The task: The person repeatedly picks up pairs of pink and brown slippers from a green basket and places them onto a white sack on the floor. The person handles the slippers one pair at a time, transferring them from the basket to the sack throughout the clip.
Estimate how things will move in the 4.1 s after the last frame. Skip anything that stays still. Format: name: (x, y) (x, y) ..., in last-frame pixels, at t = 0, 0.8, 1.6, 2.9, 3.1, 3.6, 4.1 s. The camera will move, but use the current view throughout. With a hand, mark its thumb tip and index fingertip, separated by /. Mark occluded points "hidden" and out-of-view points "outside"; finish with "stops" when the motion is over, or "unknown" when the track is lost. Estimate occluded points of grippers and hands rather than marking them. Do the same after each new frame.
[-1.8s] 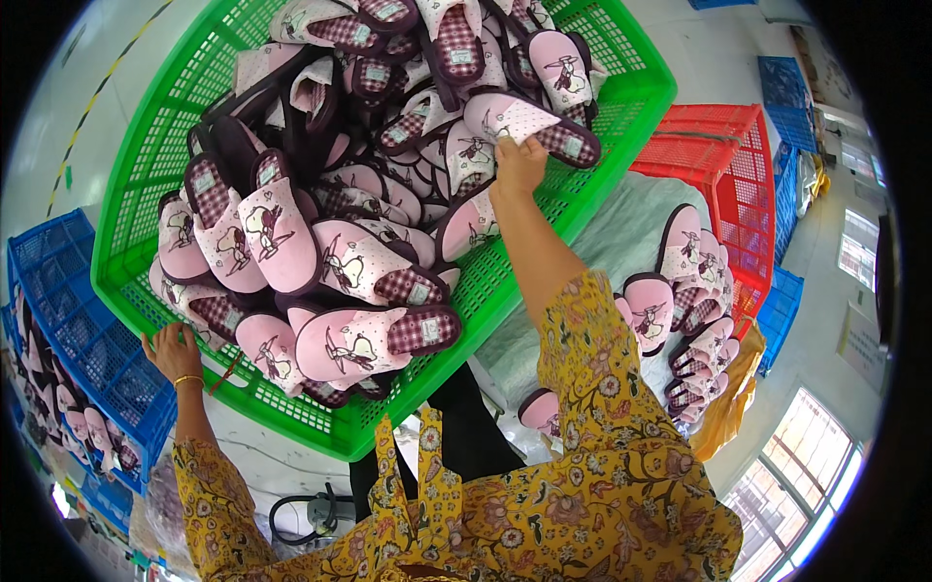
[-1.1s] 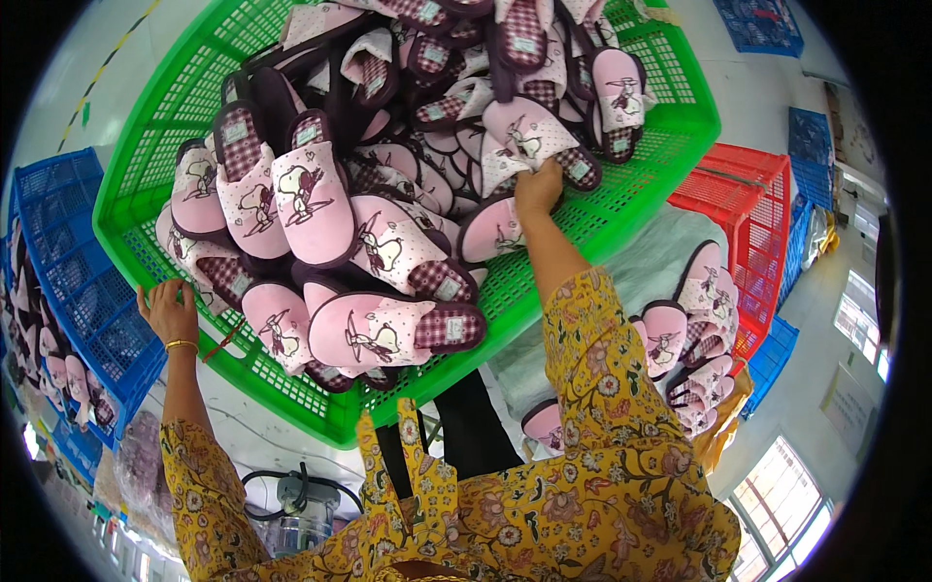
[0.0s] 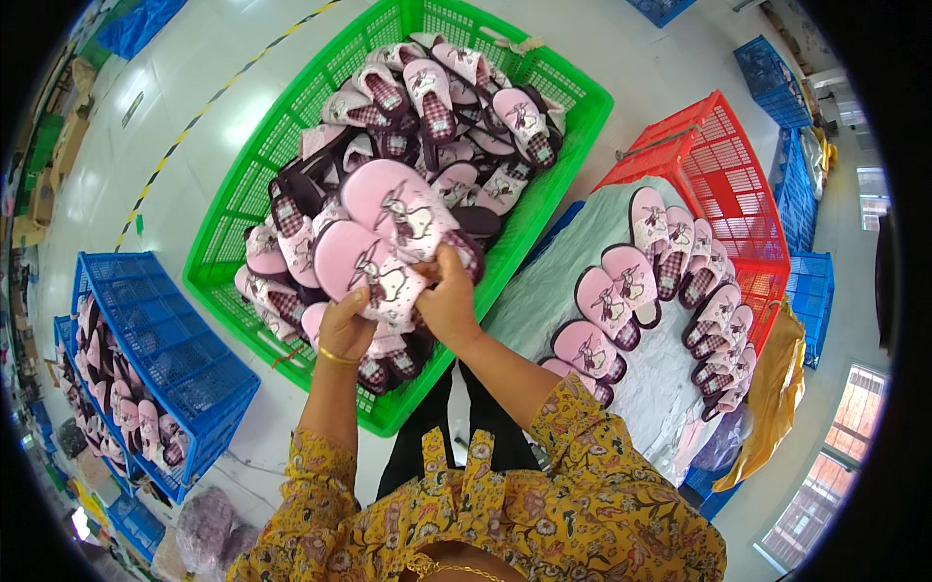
pink and brown slipper: (408, 215) (661, 295) (714, 286) (684, 242) stops
pink and brown slipper: (371, 276) (617, 297) (684, 277) (654, 234) stops
pink and brown slipper: (524, 125) (524, 125) (524, 125) (531, 108) (539, 107) (540, 116) (543, 119)
left hand: (363, 288)/(376, 264) (577, 318)/(575, 292) (510, 309)/(515, 301) (510, 303)/(500, 274) (508, 305)/(500, 276) (459, 210)/(451, 210) (440, 200)/(440, 205)
right hand: (403, 279)/(422, 249) (661, 320)/(667, 320) (686, 306)/(693, 305) (528, 118)/(528, 123) (536, 117)/(536, 122) (546, 131)/(545, 132) (553, 129)/(551, 129)

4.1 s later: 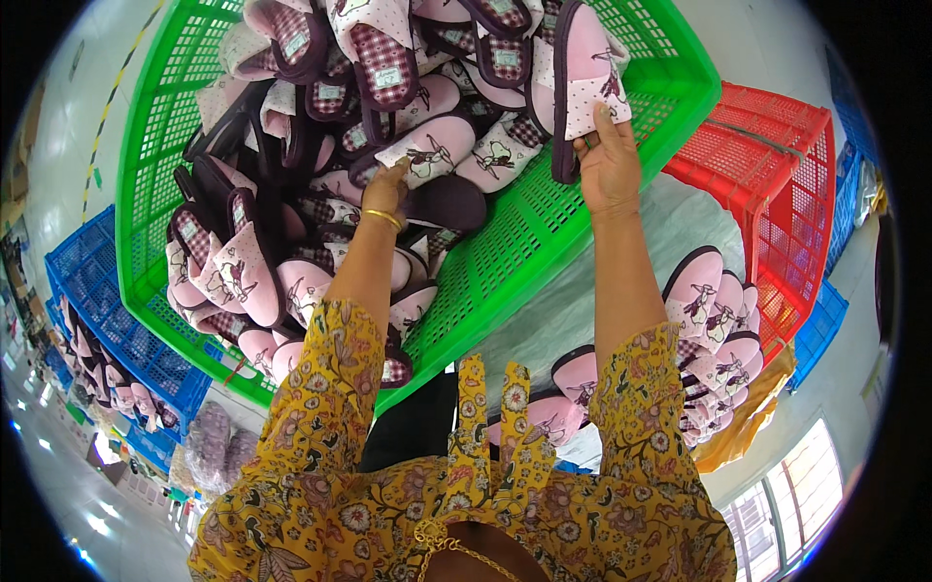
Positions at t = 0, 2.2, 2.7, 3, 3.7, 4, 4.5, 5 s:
pink and brown slipper: (590, 80) (548, 102) (530, 175) (656, 319) (717, 347) (731, 371) (731, 371) hidden
pink and brown slipper: (419, 154) (434, 145) (410, 185) (542, 324) (688, 325) (704, 366) stops
left hand: (405, 160)/(408, 159) (419, 177)/(421, 176) (457, 250)/(453, 236) (546, 389)/(549, 351) (524, 392)/(529, 383) (449, 284)/(454, 277) (447, 146)/(450, 122) (445, 126)/(453, 112)
right hand: (604, 107)/(601, 100) (548, 138)/(547, 142) (475, 241)/(486, 224) (561, 360)/(594, 335) (676, 353)/(683, 352) (659, 405)/(680, 404) (518, 206)/(522, 186) (499, 156)/(512, 135)

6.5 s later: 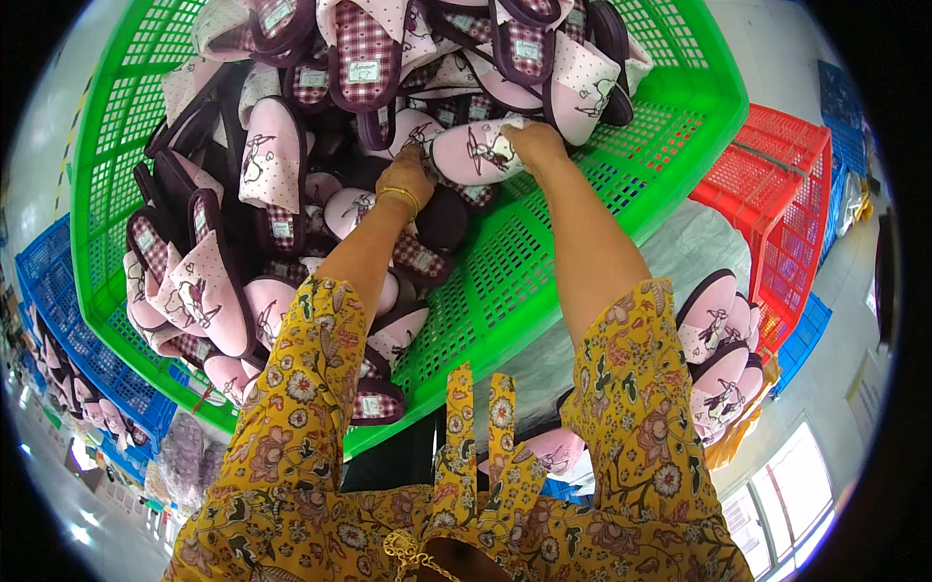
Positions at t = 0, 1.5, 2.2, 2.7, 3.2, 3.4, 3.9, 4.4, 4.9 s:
pink and brown slipper: (478, 151) (471, 127) (467, 122) (465, 121) (447, 117) (449, 137) (404, 353) (533, 530) (601, 465)
pink and brown slipper: (440, 215) (409, 193) (435, 194) (437, 190) (383, 198) (297, 241) (310, 256) (530, 541) (652, 445)
left hand: (429, 174)/(415, 153) (434, 228)/(444, 192) (370, 189)/(384, 178) (373, 189)/(385, 178) (311, 222)/(320, 210) (225, 279)/(224, 254) (213, 296)/(227, 248) (371, 543)/(359, 492) (529, 518)/(538, 485)
right hand: (500, 127)/(508, 133) (495, 107)/(499, 117) (494, 112)/(495, 114) (490, 114)/(490, 117) (493, 102)/(484, 118) (501, 118)/(499, 138) (429, 295)/(464, 217) (511, 531)/(517, 511) (622, 454)/(622, 443)

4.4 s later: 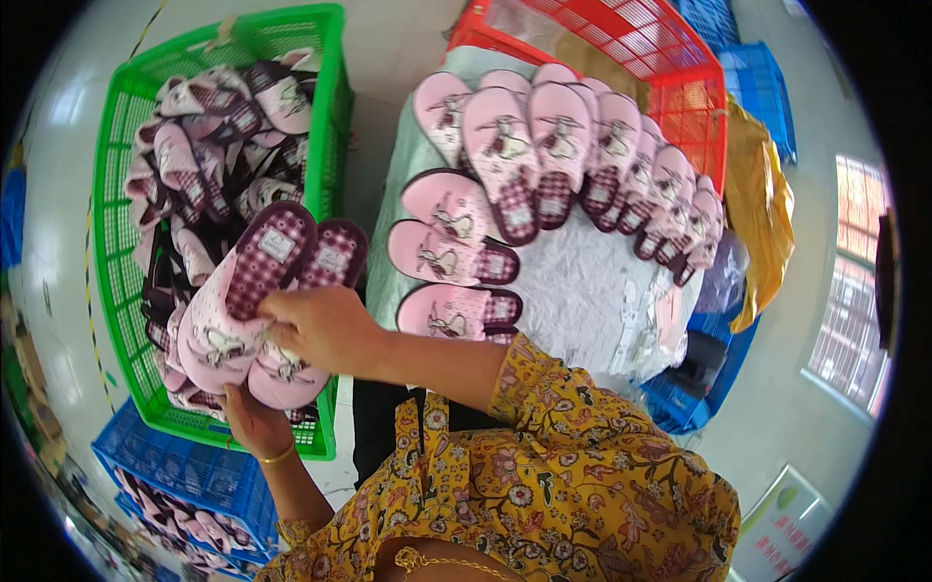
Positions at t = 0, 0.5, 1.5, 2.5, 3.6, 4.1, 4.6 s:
pink and brown slipper: (303, 327) (502, 302) (505, 279) stops
pink and brown slipper: (240, 298) (512, 237) stops
pink and brown slipper: hidden hidden (232, 243) (264, 236) (251, 228) stops
pink and brown slipper: hidden hidden (315, 155) (315, 155) (314, 151) (332, 143) (289, 167)
left hand: (228, 382)/(221, 348) (400, 369)/(405, 339) (332, 289)/(309, 278) (360, 309)/(346, 294) (353, 307)/(323, 280) stops
right hand: (281, 329)/(280, 312) (529, 281)/(528, 274) (283, 243)/(286, 240) (278, 242)/(293, 215) (318, 162)/(329, 163) (332, 155)/(340, 156) (307, 186)/(316, 185)

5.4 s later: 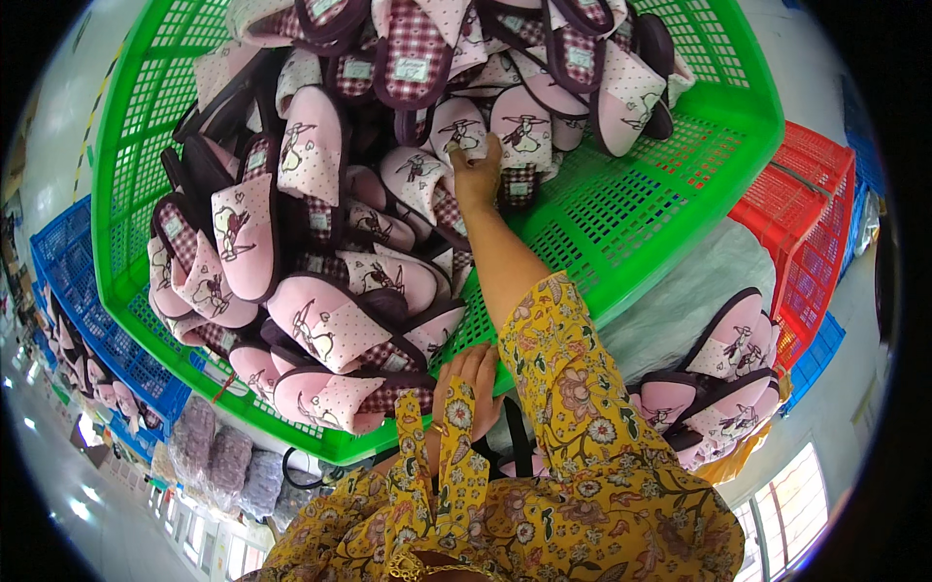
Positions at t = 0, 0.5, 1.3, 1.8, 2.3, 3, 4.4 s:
pink and brown slipper: (462, 140) (454, 155) (453, 183) (450, 212) (453, 233) (474, 202) (472, 302)
pink and brown slipper: hidden hidden hidden hidden hidden (381, 260) (310, 238)
left hand: (495, 387)/(493, 346) (501, 392)/(495, 346) (497, 379)/(493, 343) (502, 363)/(488, 340) (504, 364)/(490, 337) (357, 255)/(356, 231) (260, 249)/(262, 210)
right hand: (454, 149)/(482, 140) (445, 175)/(448, 163) (452, 188)/(461, 179) (451, 232)/(452, 213) (450, 233)/(446, 217) (482, 202)/(485, 187) (473, 315)/(492, 281)

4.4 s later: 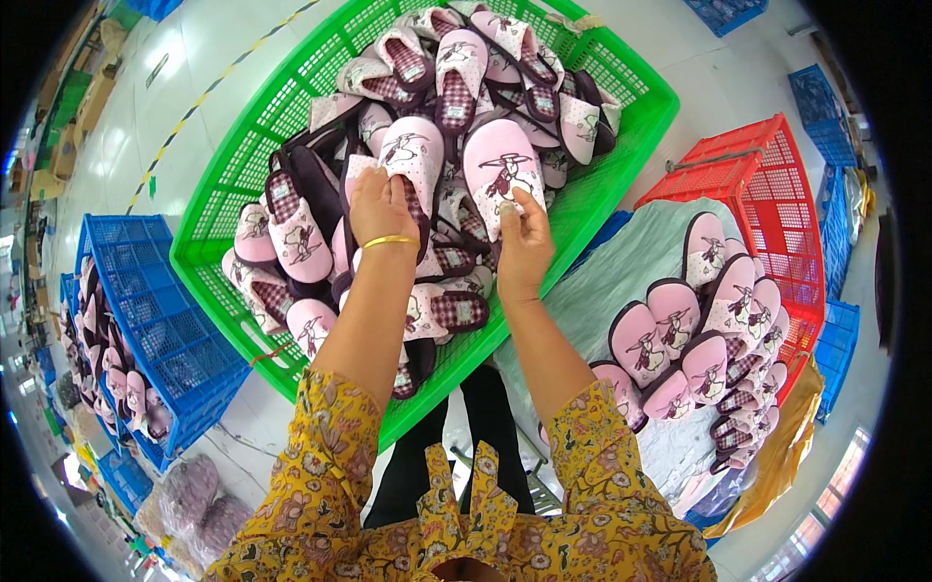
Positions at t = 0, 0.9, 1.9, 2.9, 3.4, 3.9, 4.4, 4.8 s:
pink and brown slipper: (460, 211) (460, 211) (460, 211) (460, 211) (461, 213) (486, 194) (491, 197) (472, 207)
pink and brown slipper: (502, 175) (403, 167) (618, 476) (616, 469) hidden hidden hidden hidden
pink and brown slipper: (409, 167) (359, 204) (647, 440) (638, 449) hidden hidden hidden hidden
left hand: (376, 171)/(374, 163) (330, 415)/(331, 414) (336, 409)/(333, 405) (294, 360)/(290, 358) stops
right hand: (504, 205)/(513, 192) (377, 180)/(382, 177) (632, 473)/(633, 473) (518, 349)/(520, 339) (459, 205)/(481, 200) (494, 193)/(516, 197) (502, 194)/(522, 194) (485, 190)/(489, 185)

